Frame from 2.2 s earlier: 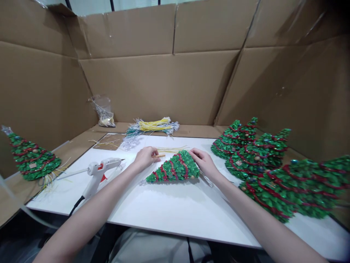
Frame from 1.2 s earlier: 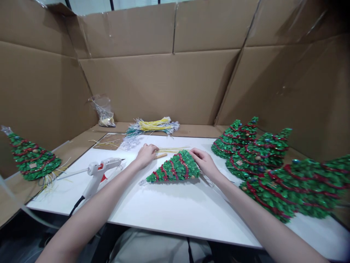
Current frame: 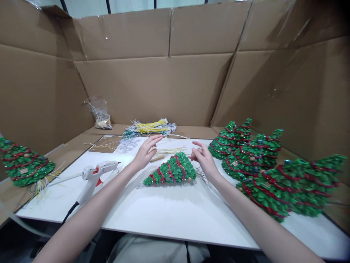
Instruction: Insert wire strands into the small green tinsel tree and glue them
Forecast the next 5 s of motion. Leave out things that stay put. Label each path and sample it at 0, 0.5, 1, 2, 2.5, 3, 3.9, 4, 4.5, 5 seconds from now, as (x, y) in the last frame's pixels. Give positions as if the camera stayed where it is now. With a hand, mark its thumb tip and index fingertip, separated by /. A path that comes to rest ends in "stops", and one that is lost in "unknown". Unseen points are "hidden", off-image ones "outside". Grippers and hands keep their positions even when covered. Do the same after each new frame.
thin yellow wire strand: (175, 135) (176, 138) (182, 136) (180, 144) (178, 143) (177, 145) (178, 153) (178, 153) (177, 156) (176, 156)
left hand: (158, 148)/(165, 138) (158, 149)/(164, 140) (158, 148)/(163, 138) (157, 150)/(164, 142) (157, 149)/(163, 141) (156, 146)/(160, 141) (169, 154)/(168, 157) (168, 155)/(168, 158) stops
right hand: (192, 148)/(192, 144) (196, 145)/(194, 144) (194, 147)/(195, 144) (202, 142)/(202, 150) (200, 144)/(195, 148) (200, 143)/(196, 149) (190, 155)/(184, 154) (189, 155)/(183, 154) (189, 156)/(185, 159) (190, 154)/(187, 160)

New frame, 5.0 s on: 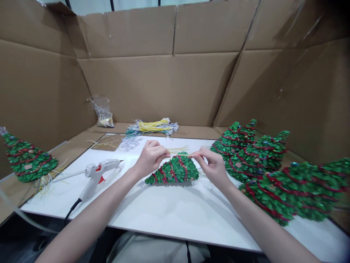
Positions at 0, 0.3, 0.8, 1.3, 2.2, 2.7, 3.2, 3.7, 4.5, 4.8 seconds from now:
thin yellow wire strand: (179, 156) (177, 153) (177, 153) (177, 153) (157, 123) (152, 152) (144, 151) (141, 151) (139, 153) (139, 154)
left hand: (169, 154)/(169, 158) (167, 153)/(166, 155) (166, 152)/(165, 154) (165, 151)/(164, 154) (160, 145)/(157, 148) (166, 156)/(162, 155) (166, 156)/(159, 155) (165, 156)/(163, 154) (166, 159)/(165, 157) (167, 160)/(167, 159)
right hand: (193, 154)/(190, 160) (195, 152)/(191, 155) (196, 153)/(190, 157) (195, 153)/(191, 159) (190, 154)/(185, 146) (186, 170)/(180, 155) (189, 180)/(181, 152) (187, 183)/(182, 151) (189, 157)/(188, 153) (186, 158)/(192, 166)

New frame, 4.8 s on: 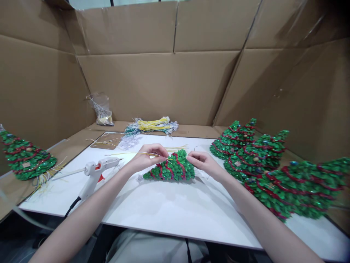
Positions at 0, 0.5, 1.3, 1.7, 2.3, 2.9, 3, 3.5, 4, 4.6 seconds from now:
left hand: (167, 159)/(167, 158) (168, 160)/(168, 159) (167, 159)/(166, 155) (168, 162)/(166, 158) (167, 161)/(166, 156) (167, 165)/(167, 160) (166, 166)/(167, 160) (164, 166)/(166, 161) (160, 161)/(161, 157) (161, 157)/(163, 155)
right hand: (186, 157)/(192, 165) (184, 157)/(188, 167) (190, 175)/(191, 176) (191, 171)/(192, 175) (189, 162)/(197, 170) (195, 183)/(194, 180) (193, 177)/(194, 178) (189, 169)/(192, 173) (187, 160)/(186, 167) (184, 159)/(187, 167)

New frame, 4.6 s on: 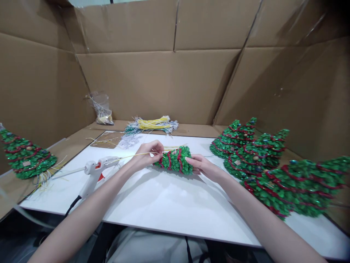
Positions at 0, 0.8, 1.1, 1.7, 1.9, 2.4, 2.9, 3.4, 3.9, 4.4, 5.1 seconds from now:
thin yellow wire strand: (137, 154) (140, 165) (141, 163) (141, 161) (148, 173) (146, 153) (166, 164) (159, 152) (152, 137) (155, 145) (153, 145)
left hand: (161, 155)/(163, 153) (158, 157)/(164, 157) (159, 157)/(164, 156) (160, 156)/(164, 155) (159, 156)/(164, 157) (162, 155)/(164, 154) (163, 153)/(168, 154) (167, 149)/(163, 157) (164, 148)/(166, 147) stops

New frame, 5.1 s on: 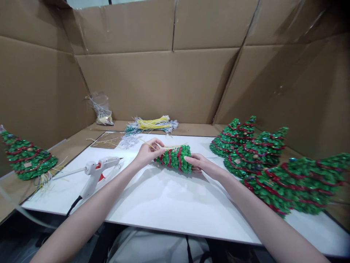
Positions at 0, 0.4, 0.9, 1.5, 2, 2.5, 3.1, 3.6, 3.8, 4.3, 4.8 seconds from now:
right hand: (184, 157)/(186, 164) (193, 142)/(191, 160) (190, 138)/(193, 158) (185, 139)/(191, 159) (186, 138)/(190, 160) (186, 138)/(192, 159) (187, 138)/(192, 159) (186, 139)/(194, 158) stops

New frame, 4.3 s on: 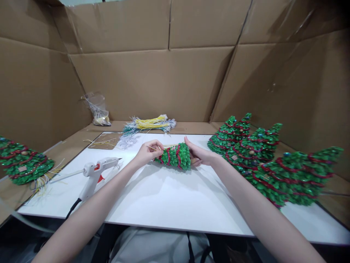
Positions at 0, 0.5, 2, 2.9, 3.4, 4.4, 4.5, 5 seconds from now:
thin yellow wire strand: (154, 148) (157, 147) (158, 152) (160, 152) hidden hidden hidden hidden
left hand: (165, 152)/(163, 151) (161, 149)/(159, 147) (158, 153)/(156, 153) (160, 153)/(158, 154) (162, 154)/(160, 156) (159, 151)/(158, 154) (158, 151)/(157, 155) (157, 154)/(157, 156)
right hand: (184, 138)/(193, 155) (184, 139)/(194, 156) (188, 159)/(192, 159) (190, 162)/(185, 163) (189, 163)/(184, 163) (182, 162)/(173, 158) stops

